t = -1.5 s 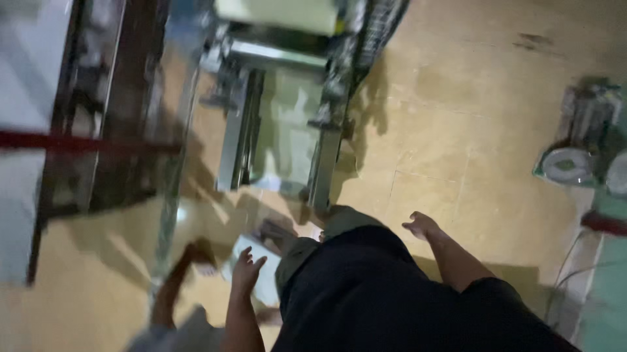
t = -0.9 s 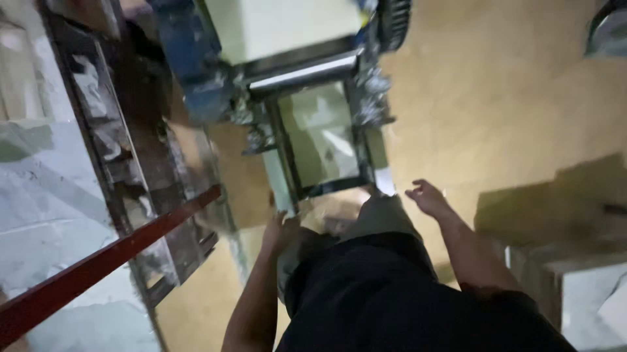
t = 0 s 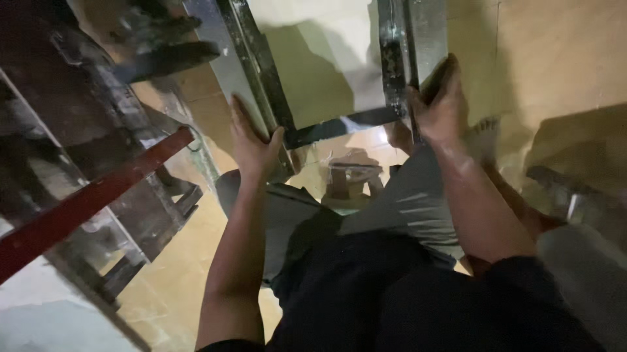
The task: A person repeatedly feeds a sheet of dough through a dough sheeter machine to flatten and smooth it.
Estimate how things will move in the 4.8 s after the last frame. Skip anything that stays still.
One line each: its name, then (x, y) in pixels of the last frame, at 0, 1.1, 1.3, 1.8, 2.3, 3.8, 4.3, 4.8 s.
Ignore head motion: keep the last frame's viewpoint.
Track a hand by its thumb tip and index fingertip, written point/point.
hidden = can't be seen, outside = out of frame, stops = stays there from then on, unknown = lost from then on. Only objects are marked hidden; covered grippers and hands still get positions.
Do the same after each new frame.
pale dough sheet: (318, 57) (318, 50) (323, 58) (322, 64) (327, 31) (312, 39) (322, 66) (321, 74)
left hand: (281, 129)/(230, 97) (329, 128)/(325, 108) (332, 115)/(333, 105) (342, 138)/(338, 129) (309, 30)/(307, 6) (338, 104)/(337, 98) (338, 120)/(339, 112) (326, 147)/(315, 129)
right hand: (409, 88)/(451, 57) (410, 103)/(449, 72) (409, 99)/(443, 78) (406, 113)/(443, 91) (320, 103)/(320, 74) (324, 103)/(320, 84) (367, 127)/(372, 116) (366, 121)/(374, 118)

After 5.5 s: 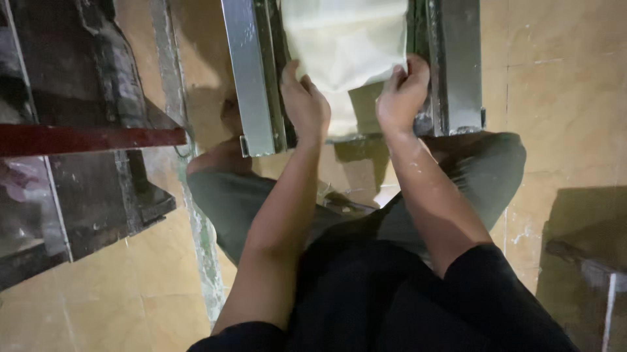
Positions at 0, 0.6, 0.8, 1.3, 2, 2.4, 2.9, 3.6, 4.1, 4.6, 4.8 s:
pale dough sheet: (345, 49) (346, 69) (345, 67) (341, 8) (341, 16) (341, 15) outside (329, 2) (345, 49) (343, 66) (344, 69)
left hand: (303, 80)/(296, 64) (320, 143)/(315, 134) (330, 136)/(324, 117) (340, 52)/(335, 23) (341, 71)/(329, 44) (342, 98)/(325, 71) outside (282, 14)/(279, 15) (307, 132)/(292, 77) (305, 136)/(301, 117) (304, 140)/(302, 121)
right hand: (398, 68)/(406, 56) (395, 127)/(400, 117) (375, 124)/(381, 106) (352, 72)/(359, 38) (346, 107)/(348, 56) (340, 125)/(353, 86) (346, 54)/(373, 14) (382, 32)/(405, 40) (391, 99)/(405, 94) (398, 115)/(399, 113) (398, 115)/(402, 113)

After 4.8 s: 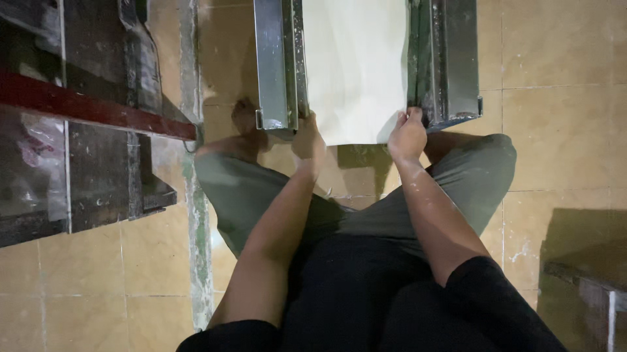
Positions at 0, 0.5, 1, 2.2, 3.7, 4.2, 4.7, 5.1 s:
pale dough sheet: (356, 70) (355, 67) (356, 42) (355, 16) outside (364, 62) (360, 84) (358, 85)
left hand: (313, 135)/(313, 117) (348, 118)/(344, 97) (354, 79)/(337, 52) (357, 115)/(349, 89) outside (325, 104)/(310, 65) (327, 125)/(320, 110) (323, 132)/(321, 114)
right hand: (403, 116)/(407, 114) (361, 115)/(377, 91) (376, 63)/(396, 42) (357, 107)/(370, 78) outside/(415, 4) (401, 82)/(413, 78) (403, 114)/(407, 112) (402, 122)/(411, 115)

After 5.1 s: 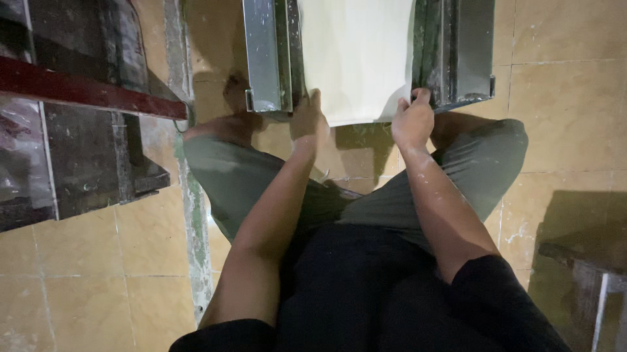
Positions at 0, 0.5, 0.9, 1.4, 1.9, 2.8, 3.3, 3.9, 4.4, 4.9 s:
pale dough sheet: (357, 61) (357, 53) (357, 26) outside outside outside outside (364, 0) (364, 41) (361, 67)
left hand: (318, 113)/(316, 92) (317, 108)/(321, 113) (342, 71)/(343, 49) (356, 2)/outside (351, 98)/(339, 73) outside outside (319, 2)/outside (322, 97)/(315, 60) (324, 96)/(313, 88)
right hand: (403, 102)/(413, 95) (386, 114)/(406, 95) (372, 72)/(393, 35) (362, 10)/outside (358, 86)/(377, 55) outside outside outside/(430, 9) (413, 73)/(421, 66) (406, 97)/(416, 87)

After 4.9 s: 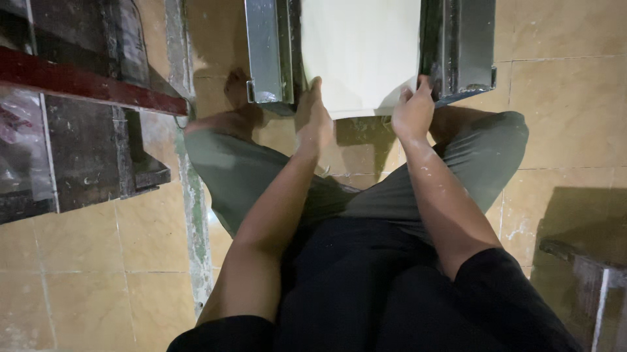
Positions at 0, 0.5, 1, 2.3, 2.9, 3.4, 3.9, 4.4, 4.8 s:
pale dough sheet: (361, 59) (359, 56) (356, 34) (356, 10) outside outside (369, 11) (366, 39) (364, 56)
left hand: (323, 88)/(312, 80) (319, 119)/(317, 94) (347, 116)/(333, 87) outside outside outside (309, 32)/(290, 2) (322, 83)/(317, 48) (327, 88)/(317, 72)
right hand: (405, 90)/(416, 80) (400, 103)/(414, 88) (356, 106)/(380, 78) outside outside outside (431, 21)/(428, 20) (416, 64)/(424, 51) (409, 87)/(421, 72)

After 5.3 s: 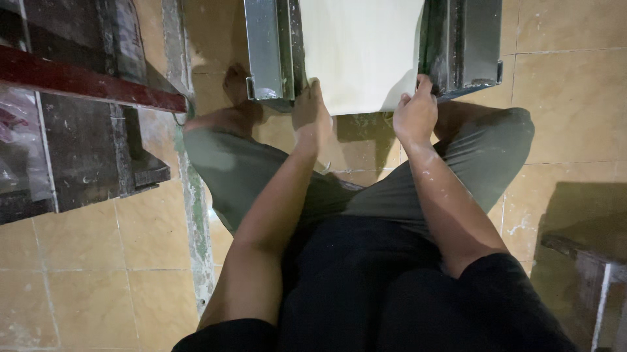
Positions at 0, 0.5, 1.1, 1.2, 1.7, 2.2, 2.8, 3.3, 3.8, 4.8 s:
pale dough sheet: (362, 57) (362, 49) (358, 2) outside outside outside outside outside outside (366, 44)
left hand: (322, 112)/(315, 82) (349, 115)/(333, 86) (359, 13)/outside (357, 10)/outside (356, 37)/(348, 6) (362, 74)/(348, 44) outside outside outside (316, 97)/(321, 77)
right hand: (405, 97)/(418, 79) (369, 96)/(391, 67) (367, 15)/outside (366, 13)/outside (359, 56)/(374, 20) (361, 77)/(374, 44) outside outside outside (419, 74)/(426, 52)

